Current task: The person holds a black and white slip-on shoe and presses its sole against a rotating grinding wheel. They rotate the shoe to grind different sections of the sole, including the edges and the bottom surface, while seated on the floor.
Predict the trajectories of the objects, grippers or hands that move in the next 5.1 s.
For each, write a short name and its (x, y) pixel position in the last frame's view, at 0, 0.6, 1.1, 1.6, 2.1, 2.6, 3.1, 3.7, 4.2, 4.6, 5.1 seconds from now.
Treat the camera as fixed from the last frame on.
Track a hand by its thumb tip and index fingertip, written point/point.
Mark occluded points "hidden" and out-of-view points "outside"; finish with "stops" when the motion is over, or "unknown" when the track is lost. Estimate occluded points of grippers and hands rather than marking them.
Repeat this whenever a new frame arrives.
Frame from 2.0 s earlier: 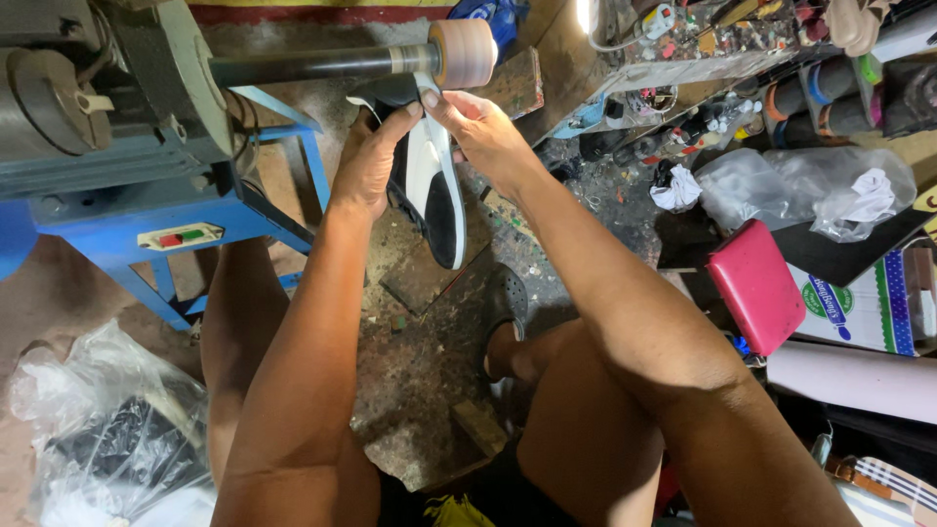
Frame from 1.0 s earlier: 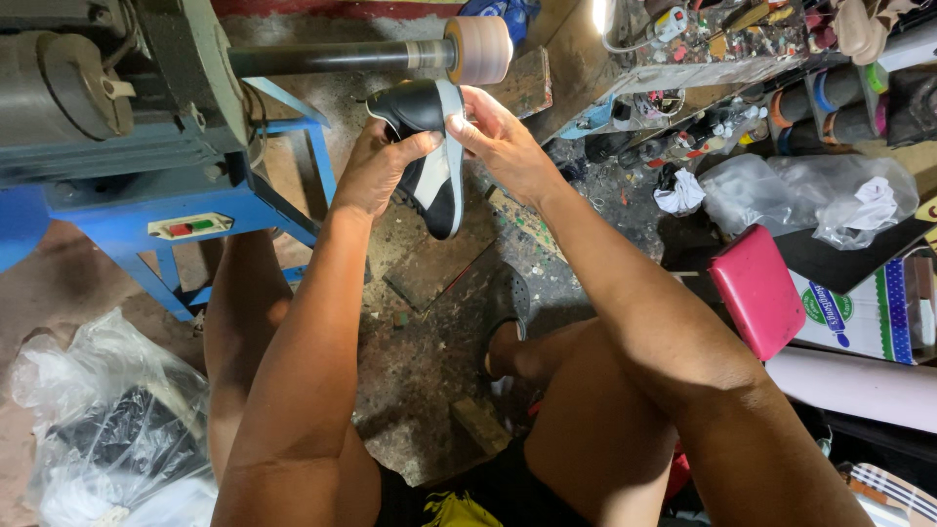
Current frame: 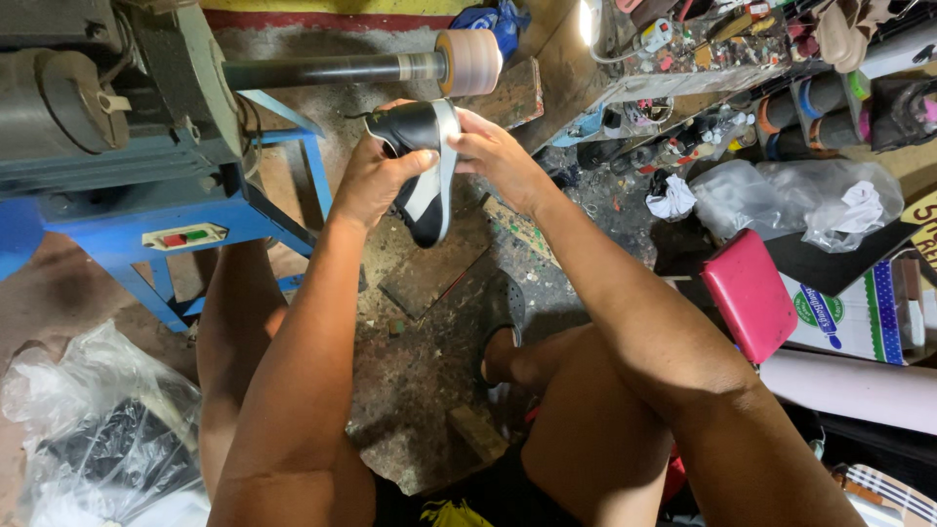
black and white shoe: (422, 165) (424, 176) (421, 171) (419, 165) (420, 165) (430, 185) (429, 183) (424, 176) (423, 153) (416, 152) (417, 144)
left hand: (431, 158)/(425, 114) (415, 118)/(416, 96) (422, 130)/(415, 101) (426, 150)/(424, 121) (428, 159)/(429, 121) (416, 115)/(424, 114) (418, 106)/(427, 110) (425, 140)/(416, 113) (430, 148)/(422, 138) (389, 123)/(401, 127) (396, 123)/(405, 129)
right hand: (452, 131)/(433, 108) (435, 117)/(424, 113) (440, 126)/(428, 111) (445, 143)/(433, 100) (447, 150)/(437, 101) (435, 119)/(428, 127) (437, 113)/(428, 125) (441, 138)/(431, 114) (444, 169)/(437, 107) (443, 178)/(427, 105) (449, 155)/(431, 102)

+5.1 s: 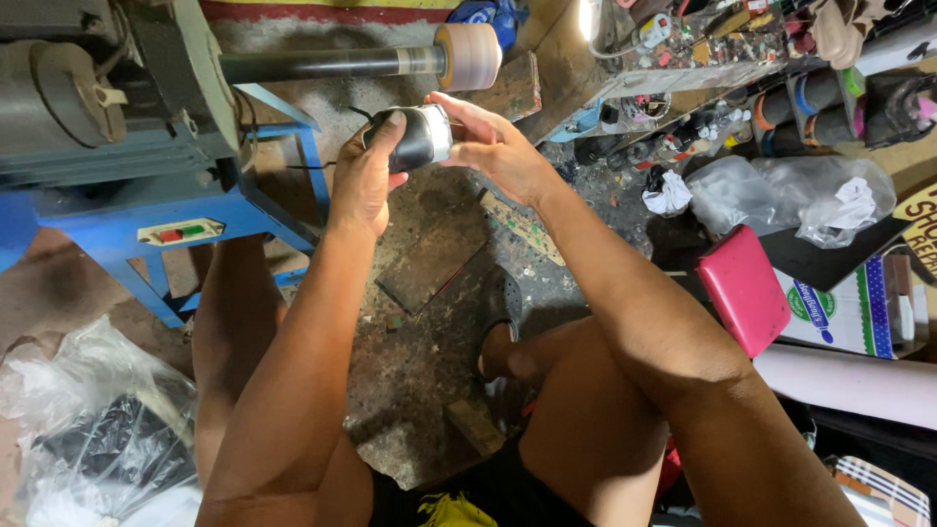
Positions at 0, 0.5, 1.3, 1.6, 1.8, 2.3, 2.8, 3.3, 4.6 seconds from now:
black and white shoe: (414, 138) (416, 147) (416, 144) (415, 142) (415, 138) (420, 126) (415, 120) stops
left hand: (394, 117)/(402, 122) (379, 83)/(384, 94) (374, 70)/(384, 77) (379, 79)/(387, 83) (382, 85)/(389, 91) (394, 105)/(395, 103) (399, 97)/(407, 95) (389, 84)/(403, 88) (394, 106)/(408, 92)
right hand: (447, 149)/(429, 95) (429, 130)/(419, 99) (427, 113)/(420, 93) (429, 123)/(423, 92) (431, 127)/(425, 94) (437, 136)/(431, 97) (425, 115)/(419, 103) (414, 102)/(421, 101) (424, 128)/(421, 95)

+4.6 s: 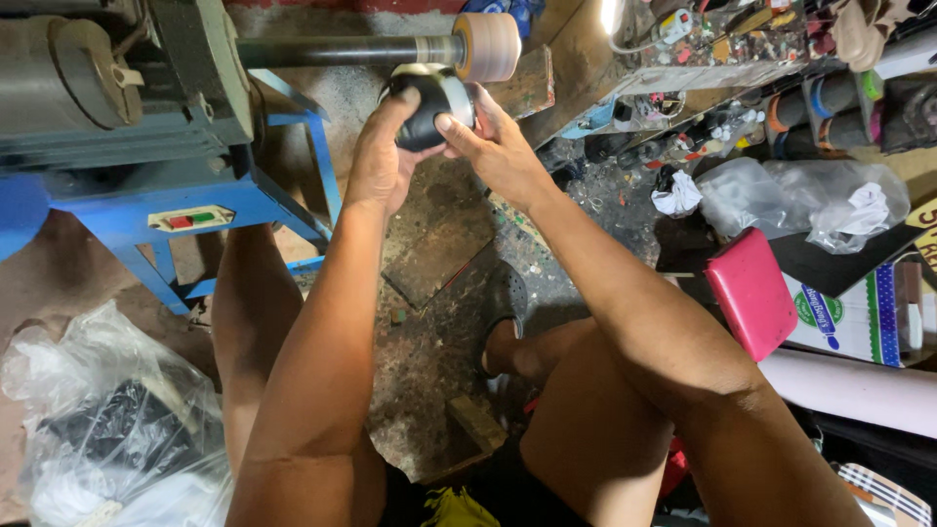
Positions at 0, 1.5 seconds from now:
left hand: (410, 96)/(425, 82) (402, 67)/(415, 68)
right hand: (439, 119)/(437, 86) (443, 97)/(433, 82)

